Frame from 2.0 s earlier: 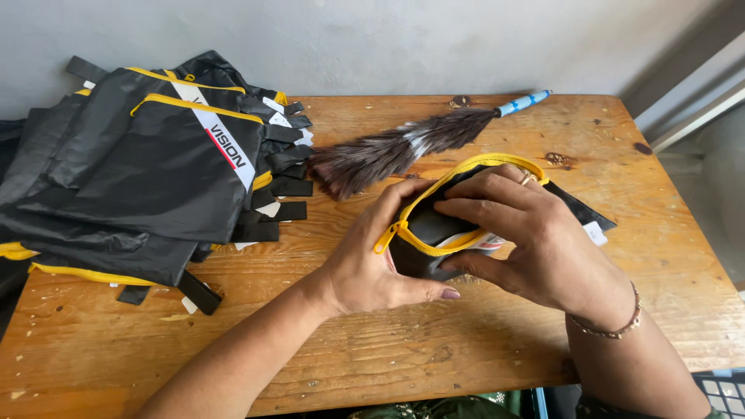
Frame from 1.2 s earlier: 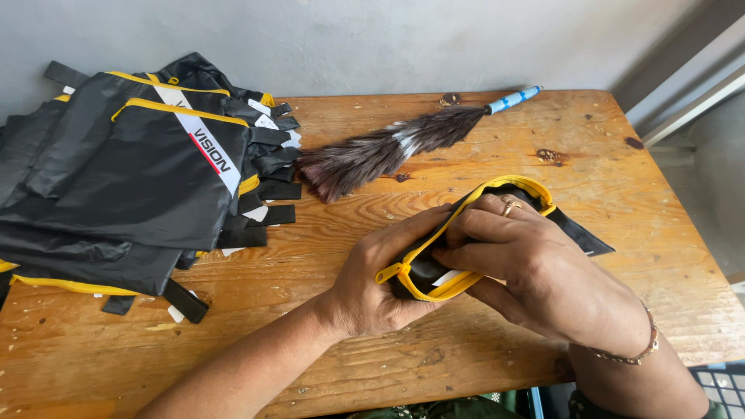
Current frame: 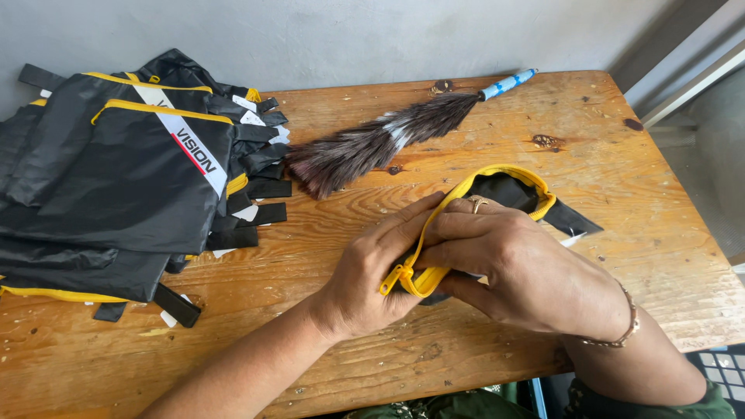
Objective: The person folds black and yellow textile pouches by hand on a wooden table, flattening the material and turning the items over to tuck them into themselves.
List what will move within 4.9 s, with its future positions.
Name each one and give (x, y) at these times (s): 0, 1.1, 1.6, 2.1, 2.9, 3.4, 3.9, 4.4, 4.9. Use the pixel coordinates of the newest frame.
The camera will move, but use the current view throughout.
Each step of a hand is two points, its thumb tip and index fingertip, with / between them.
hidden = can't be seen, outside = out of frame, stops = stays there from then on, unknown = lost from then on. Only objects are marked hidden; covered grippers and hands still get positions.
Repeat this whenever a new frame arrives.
black pouch with yellow zipper: (471, 233) (466, 238) (462, 241) (467, 238) (477, 239) (472, 241) (466, 232) (457, 235) (435, 246)
left hand: (440, 265)/(446, 207) (428, 238)/(438, 214) (437, 249)/(446, 219) (427, 270)/(439, 214) (438, 271)/(442, 258) (421, 283)/(415, 295) (444, 303)/(447, 283) (433, 280)/(404, 301) (401, 256)/(378, 273)
right hand: (422, 282)/(409, 270) (505, 206)/(500, 205) (456, 271)/(441, 227) (478, 244)/(492, 251) (459, 277)/(442, 267) (442, 306)/(444, 284) (442, 294)/(471, 308) (430, 267)/(449, 276) (470, 162)/(486, 173)

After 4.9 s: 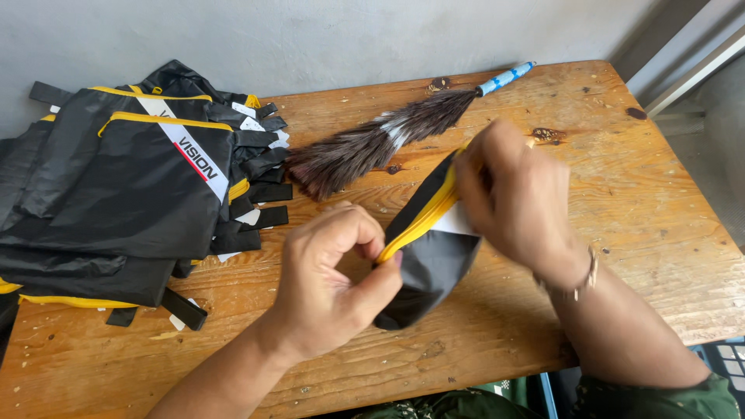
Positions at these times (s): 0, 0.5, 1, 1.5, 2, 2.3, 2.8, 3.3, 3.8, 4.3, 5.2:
black pouch with yellow zipper: (431, 242) (397, 222) (420, 266) (420, 267) (421, 269) (418, 269) (420, 270) (419, 258) (415, 247) (416, 249) (421, 224)
left hand: (395, 253)/(372, 271) (390, 197)/(321, 152) (391, 193)/(354, 175) (434, 243)/(423, 189) (418, 259)/(415, 197) (416, 259)/(413, 197) (420, 252)/(413, 195) (434, 233)/(396, 189) (411, 233)/(379, 189) (425, 243)/(404, 191) (394, 208)/(300, 149)
right hand: (464, 157)/(481, 167) (464, 135)/(476, 141) (442, 178)/(444, 166) (376, 237)/(391, 168) (389, 236)/(401, 178) (387, 236)/(400, 179) (388, 229)/(401, 177) (370, 308)/(380, 217) (398, 234)/(415, 179) (411, 222)/(426, 176) (439, 229)/(437, 190)

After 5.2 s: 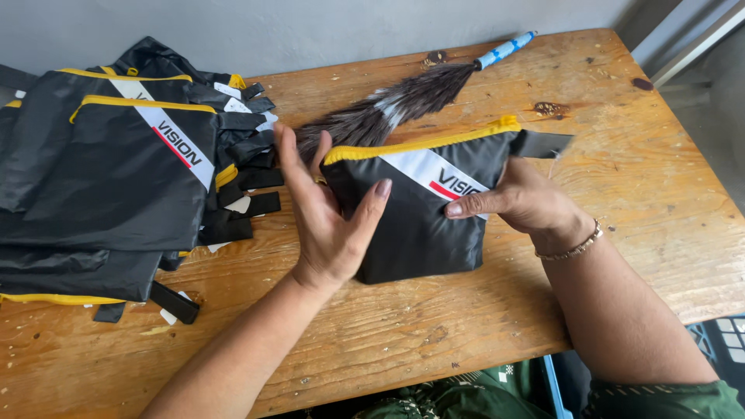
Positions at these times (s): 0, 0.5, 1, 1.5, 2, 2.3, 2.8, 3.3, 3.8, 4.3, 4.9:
black pouch with yellow zipper: (419, 207) (425, 178) (412, 216) (409, 219) (416, 220) (416, 219) (421, 221) (416, 217) (415, 194) (415, 205) (416, 207)
left hand: (391, 191)/(287, 130) (387, 187)/(349, 125) (380, 175)/(373, 152) (416, 217)/(396, 167) (414, 220)/(394, 173) (418, 218)/(396, 176) (416, 217)/(395, 174) (382, 163)/(337, 156) (386, 173)/(359, 160) (351, 161)/(369, 164) (373, 159)/(368, 153)
right hand: (439, 212)/(435, 171) (437, 210)/(463, 145) (374, 285)/(386, 241) (390, 237)/(419, 167) (399, 205)/(435, 157) (408, 191)/(456, 132) (413, 180)/(449, 137) (442, 179)/(477, 148) (468, 205)/(473, 141) (463, 193)/(467, 152) (470, 168)/(478, 151)

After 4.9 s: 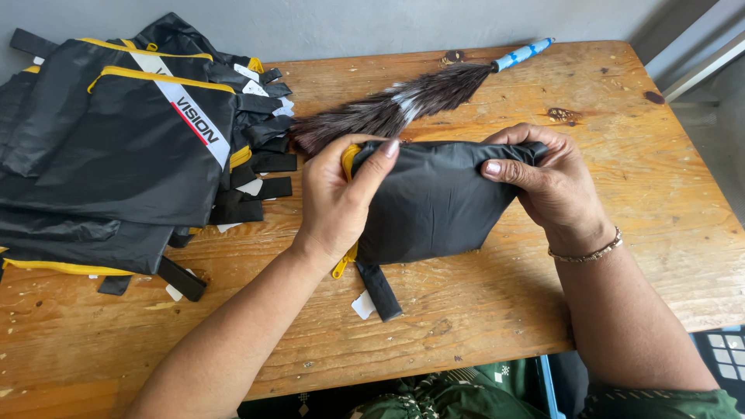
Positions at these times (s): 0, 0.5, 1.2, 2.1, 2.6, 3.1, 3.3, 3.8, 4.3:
black pouch with yellow zipper: (431, 200) (433, 211) (422, 197) (416, 235) (423, 240) (414, 240) (420, 242) (419, 240) (430, 249)
left hand: (395, 148)/(390, 142) (350, 120)/(392, 144) (374, 137)/(366, 159) (425, 209)/(413, 161) (429, 219)/(416, 172) (430, 226)/(419, 171) (429, 221)/(421, 169) (424, 225)/(410, 168) (458, 244)/(412, 153)
right hand: (485, 166)/(494, 150) (492, 152)/(499, 153) (474, 208)/(476, 152) (403, 261)/(418, 179) (421, 204)/(448, 149) (393, 243)/(396, 176) (423, 201)/(435, 154) (409, 217)/(417, 159) (427, 235)/(435, 169)

